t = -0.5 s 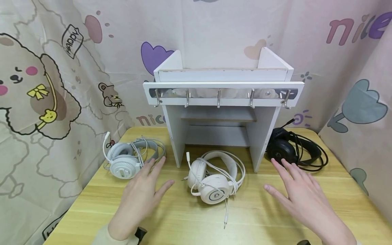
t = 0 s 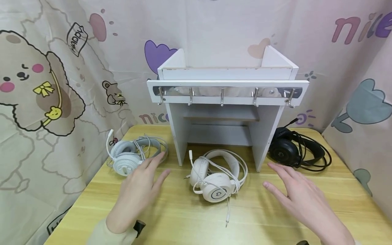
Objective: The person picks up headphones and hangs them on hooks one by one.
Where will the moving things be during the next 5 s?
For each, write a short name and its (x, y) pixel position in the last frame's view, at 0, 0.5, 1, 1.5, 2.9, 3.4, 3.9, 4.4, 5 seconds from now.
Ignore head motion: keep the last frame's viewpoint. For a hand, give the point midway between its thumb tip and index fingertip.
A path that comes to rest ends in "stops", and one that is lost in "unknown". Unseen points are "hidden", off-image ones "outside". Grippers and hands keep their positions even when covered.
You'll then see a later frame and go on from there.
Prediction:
left hand: (162, 161) (156, 154) (147, 136) (141, 116) (152, 77) (160, 73) (167, 73) (173, 74) (171, 81)
right hand: (264, 174) (257, 178) (252, 177) (249, 176) (241, 160) (238, 156) (234, 153) (233, 158) (233, 157)

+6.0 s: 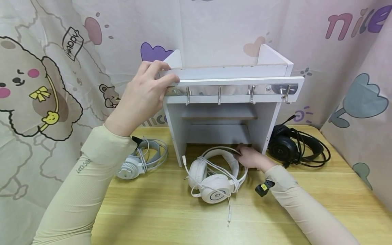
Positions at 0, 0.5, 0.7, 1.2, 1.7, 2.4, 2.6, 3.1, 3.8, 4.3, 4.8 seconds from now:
white headphones: (217, 175) (215, 174) (214, 175) (212, 175) (214, 175) (220, 175) (220, 175) (221, 176) (224, 175) (228, 171) (232, 166)
right hand: (232, 155) (229, 151) (230, 152) (229, 150) (225, 143) (223, 139) (224, 139) (223, 140) (224, 139) (226, 137) (230, 135)

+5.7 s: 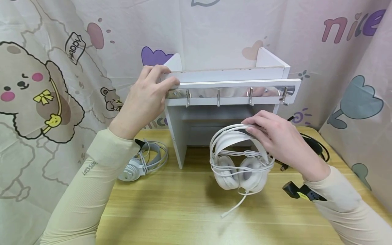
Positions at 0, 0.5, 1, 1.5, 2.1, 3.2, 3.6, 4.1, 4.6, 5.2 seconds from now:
white headphones: (241, 160) (248, 157) (256, 155) (262, 152) (270, 146) (279, 139) stops
right hand: (242, 128) (252, 125) (262, 122) (271, 117) (282, 107) (291, 100) stops

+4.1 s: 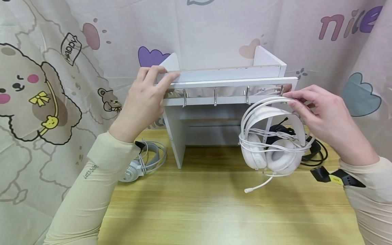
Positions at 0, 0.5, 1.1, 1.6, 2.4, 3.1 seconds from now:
right hand: (286, 100) (286, 99) (288, 99) (292, 100) (298, 103) (314, 101)

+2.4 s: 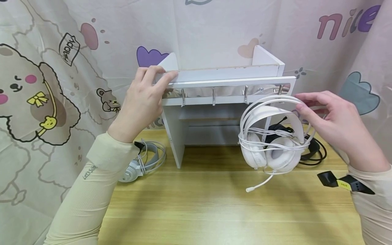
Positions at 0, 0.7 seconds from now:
right hand: (296, 103) (312, 100)

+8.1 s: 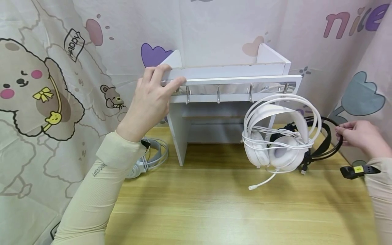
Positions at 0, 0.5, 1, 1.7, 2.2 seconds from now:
black headphones: hidden hidden (318, 143) (326, 145) (335, 150)

